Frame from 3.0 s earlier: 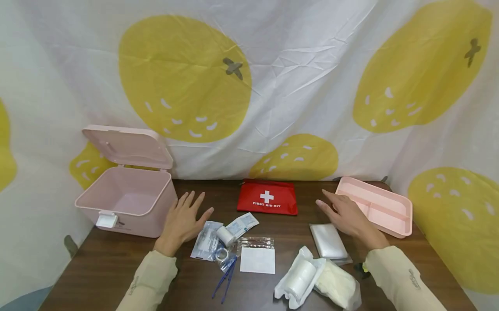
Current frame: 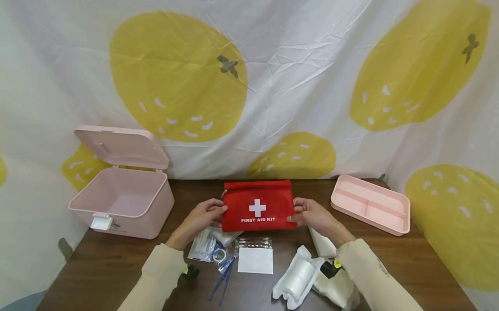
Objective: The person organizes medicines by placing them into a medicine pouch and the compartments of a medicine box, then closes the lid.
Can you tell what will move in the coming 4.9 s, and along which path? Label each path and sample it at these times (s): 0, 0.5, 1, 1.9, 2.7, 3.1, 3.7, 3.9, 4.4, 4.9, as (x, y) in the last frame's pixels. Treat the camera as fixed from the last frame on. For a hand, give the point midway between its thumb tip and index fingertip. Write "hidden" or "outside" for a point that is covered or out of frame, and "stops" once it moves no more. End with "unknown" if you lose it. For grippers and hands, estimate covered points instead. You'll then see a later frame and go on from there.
red first aid pouch: (258, 206) (255, 214) (247, 232) (235, 222) (250, 248) (250, 249) (252, 255) (254, 252) (255, 248) (255, 241)
left hand: (231, 204) (229, 199) (235, 214) (226, 209) (247, 231) (248, 233) (249, 241) stops
right hand: (288, 211) (284, 217) (278, 225) (267, 211) (265, 232) (265, 237) (268, 248) (270, 248) (268, 251) (266, 251)

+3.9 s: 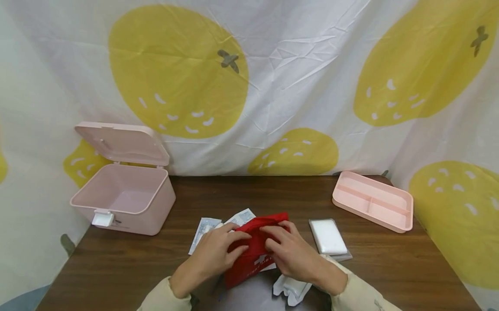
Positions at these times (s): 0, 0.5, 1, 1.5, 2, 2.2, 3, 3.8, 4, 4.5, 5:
red first aid pouch: (255, 249) (256, 245) (256, 238) (232, 218) (197, 214) (187, 212) (194, 217) (192, 218) (191, 219) stops
flat white dressing packet: (269, 267) (269, 267) (269, 267) (269, 267) (269, 267) (269, 267) (256, 260) (223, 209) (210, 207) (190, 214) (185, 224)
left hand: (252, 238) (254, 241) (252, 241) (226, 226) (194, 219) (185, 218) (193, 221) stops
right hand: (271, 246) (269, 248) (267, 248) (265, 229) (256, 244) (255, 244) (261, 248) (235, 200) (223, 198) (203, 201) (197, 212)

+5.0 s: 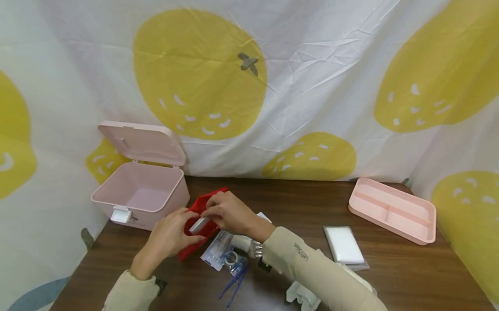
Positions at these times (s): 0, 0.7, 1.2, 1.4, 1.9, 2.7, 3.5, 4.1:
small white bandage roll: (241, 243) (241, 243) (241, 243) (241, 243) (240, 241) (240, 239) (235, 214) (214, 213)
right hand: (212, 213) (227, 207) (244, 212) (244, 216) (240, 236) (239, 235) (233, 211) (218, 209)

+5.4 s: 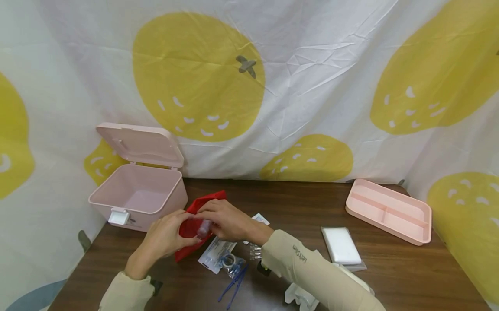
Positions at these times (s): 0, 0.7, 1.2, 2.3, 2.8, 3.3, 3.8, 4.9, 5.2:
clear pack of cotton swabs: (257, 251) (257, 251) (257, 251) (269, 251) (271, 253) (265, 235) (233, 216) (204, 228) (203, 230)
right hand: (209, 217) (229, 216) (250, 223) (270, 242) (279, 246) (269, 229) (243, 207) (212, 213) (210, 214)

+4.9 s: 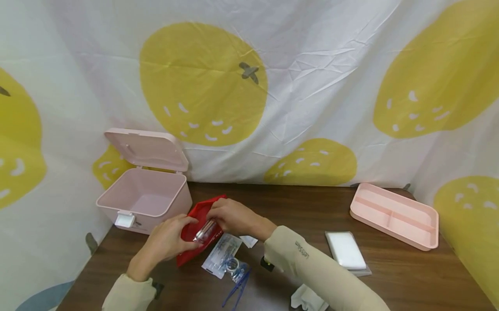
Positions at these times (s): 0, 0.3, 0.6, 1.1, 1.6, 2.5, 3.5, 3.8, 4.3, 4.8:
white sachet with blue print: (249, 240) (249, 240) (249, 240) (249, 240) (249, 240) (250, 233) (251, 233) (251, 232) (249, 224) (232, 219)
right hand: (216, 216) (214, 217) (212, 220) (213, 225) (218, 216) (254, 222) (259, 228) (262, 226) (257, 221) (243, 211)

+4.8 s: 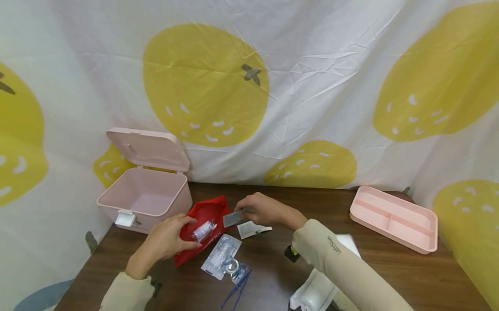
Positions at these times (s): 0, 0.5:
white sachet with blue print: (235, 218) (212, 221)
right hand: (243, 212) (224, 212)

